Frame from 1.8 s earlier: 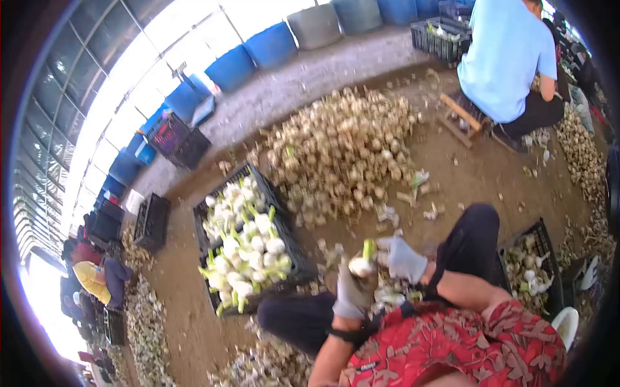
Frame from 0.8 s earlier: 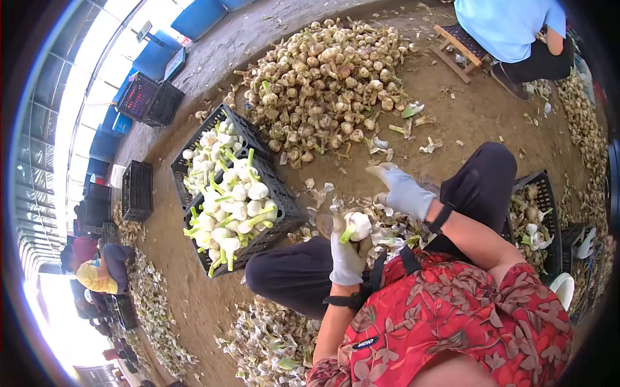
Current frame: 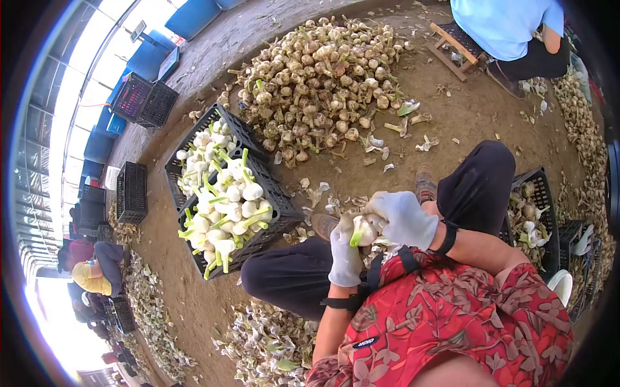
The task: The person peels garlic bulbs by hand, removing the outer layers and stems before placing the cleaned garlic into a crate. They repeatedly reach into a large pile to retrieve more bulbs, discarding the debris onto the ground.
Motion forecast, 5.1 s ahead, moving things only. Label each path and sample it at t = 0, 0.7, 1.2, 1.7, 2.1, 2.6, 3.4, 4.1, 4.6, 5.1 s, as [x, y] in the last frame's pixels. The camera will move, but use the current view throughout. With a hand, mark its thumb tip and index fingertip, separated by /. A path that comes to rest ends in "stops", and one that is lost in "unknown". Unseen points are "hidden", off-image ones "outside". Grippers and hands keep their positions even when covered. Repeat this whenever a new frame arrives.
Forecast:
garlic bulb with green stem: [363, 230] [346, 217] [322, 228] hidden hidden hidden hidden hidden hidden hidden
garlic bulb with pale stem: hidden hidden hidden hidden hidden hidden [354, 127] [338, 168] [354, 198] [359, 205]
left hand: [345, 215]/[367, 218] [317, 225]/[342, 199] [309, 219]/[327, 204] [207, 154]/[222, 152] [358, 179]/[359, 170] [349, 195]/[351, 187] [338, 168]/[339, 171] [351, 176]/[324, 162] [366, 203]/[340, 184] [366, 211]/[338, 188]
right hand: [371, 218]/[368, 211] [363, 209]/[359, 212] [365, 203]/[361, 186] [378, 142]/[337, 160] [371, 166]/[342, 174] [364, 182]/[338, 191] [346, 140]/[352, 127] [343, 156]/[337, 167] [361, 179]/[354, 187] [365, 194]/[355, 189]

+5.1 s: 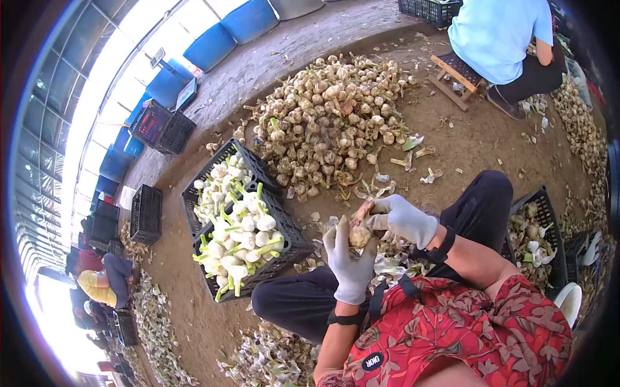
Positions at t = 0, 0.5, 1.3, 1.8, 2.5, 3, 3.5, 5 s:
garlic bulb with pale stem: [359, 234] [353, 227] [351, 236] [323, 233] [353, 240] [204, 196] hidden hidden
small garlic root scrap: hidden hidden hidden hidden hidden hidden [288, 143] [302, 130]
left hand: [366, 240]/[341, 220] [326, 232]/[343, 223] [333, 230]/[345, 214] [303, 238]/[320, 218] [338, 232]/[352, 212] [196, 199]/[215, 187] [266, 148]/[283, 139] [289, 128]/[297, 127]
right hand: [365, 225]/[356, 220] [369, 226]/[367, 221] [393, 182]/[385, 185] [390, 221]/[388, 197] [368, 236]/[366, 226] [381, 261]/[377, 257] [382, 306]/[386, 313] [384, 292]/[388, 299]

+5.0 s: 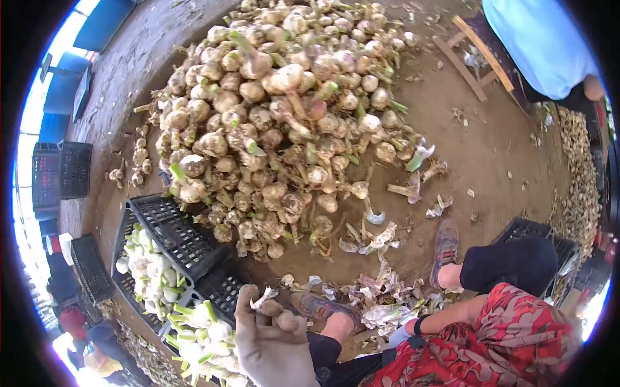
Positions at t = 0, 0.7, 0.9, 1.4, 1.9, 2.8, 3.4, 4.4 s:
small garlic root scrap: [265, 304] [260, 376] [286, 343] hidden hidden hidden hidden hidden
garlic bulb with thin stem: hidden hidden hidden [391, 254] [379, 370] [347, 367] [371, 355] [385, 352]
left hand: [234, 317]/[244, 288] outside/[236, 368] [262, 353]/[270, 330] [373, 289]/[336, 263] [404, 370]/[360, 356] [337, 375]/[342, 362] [354, 361]/[374, 342] [402, 367]/[377, 336]
right hand: [391, 354]/[395, 355] [399, 184]/[412, 174] [405, 153]/[418, 139] [404, 222]/[391, 233] [397, 367]/[385, 359] [374, 361]/[363, 366] [395, 333]/[378, 341] [379, 334]/[374, 334]

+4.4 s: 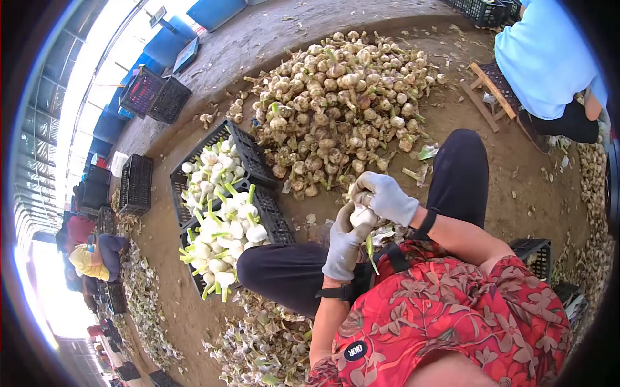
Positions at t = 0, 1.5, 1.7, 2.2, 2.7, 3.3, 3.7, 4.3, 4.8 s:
garlic bulb with thin stem: [362, 217] [324, 207] [351, 204] [340, 204] hidden hidden hidden hidden hidden
garlic bulb with long green stem: hidden hidden hidden hidden hidden [401, 140] [392, 126] [333, 175] [353, 178]
left hand: [371, 224]/[360, 202] [331, 209]/[330, 185] [366, 215]/[350, 187] [354, 209]/[331, 189] [206, 169]/[217, 160] [415, 145]/[397, 137] [389, 125]/[388, 121] [347, 181]/[329, 163] [367, 185]/[338, 160]
right hand: [362, 197]/[358, 193] [341, 203]/[334, 195] [358, 150]/[354, 157] [370, 187]/[363, 178] [376, 60]/[371, 60] [483, 26]/[463, 32] [408, 74]/[408, 77] [343, 161]/[337, 166] [364, 170]/[357, 169]

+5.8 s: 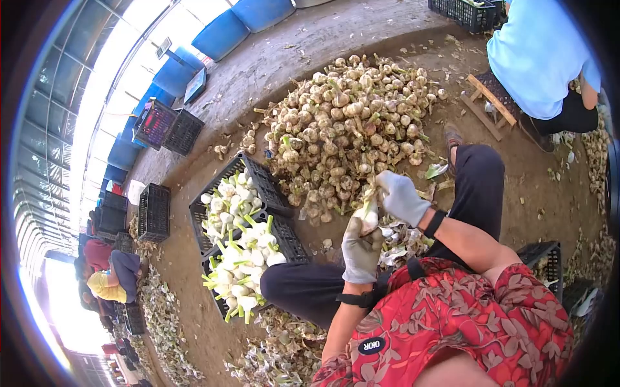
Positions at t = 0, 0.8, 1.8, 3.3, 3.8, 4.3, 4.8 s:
garlic bulb with long green stem: [365, 220] [394, 238] [392, 232] [374, 217] [383, 223] [360, 237] [355, 237]
left hand: [349, 217]/[365, 212] [385, 243]/[395, 226] [388, 230]/[393, 218] [378, 222]/[365, 208] [383, 229]/[372, 206] [343, 227]/[348, 203] [344, 233]/[323, 202]
right hand: [383, 189]/[378, 183] [381, 195]/[380, 195] [395, 202]/[389, 201] [390, 210]/[386, 205] [396, 192]/[392, 196] [402, 204]/[398, 189] [355, 216]/[351, 216]

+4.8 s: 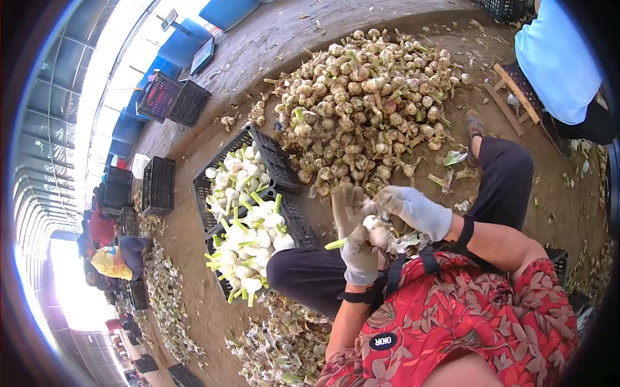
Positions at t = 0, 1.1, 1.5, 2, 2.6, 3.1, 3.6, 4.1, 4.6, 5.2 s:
garlic bulb with long green stem: [376, 232] [368, 195] [357, 211] [250, 190] hidden hidden hidden hidden hidden hidden
garlic bulb with short stem: hidden hidden hidden hidden hidden [439, 134] [416, 168] [398, 184] [394, 199] [398, 202]
left hand: [365, 228]/[341, 189] [364, 194]/[323, 162] [340, 209]/[341, 187] [230, 195]/[241, 183] [409, 169]/[406, 165] [442, 149]/[442, 143] [417, 180]/[408, 172] [406, 200]/[382, 177] [406, 208]/[379, 188] [384, 205]/[401, 191]
right hand: [377, 208]/[372, 206] [376, 181]/[372, 176] [387, 221]/[376, 208] [379, 165]/[366, 158] [450, 40]/[436, 37] [506, 52]/[496, 50] [427, 157]/[424, 139] [395, 174]/[386, 172] [390, 191]/[388, 191] [412, 195]/[408, 187]

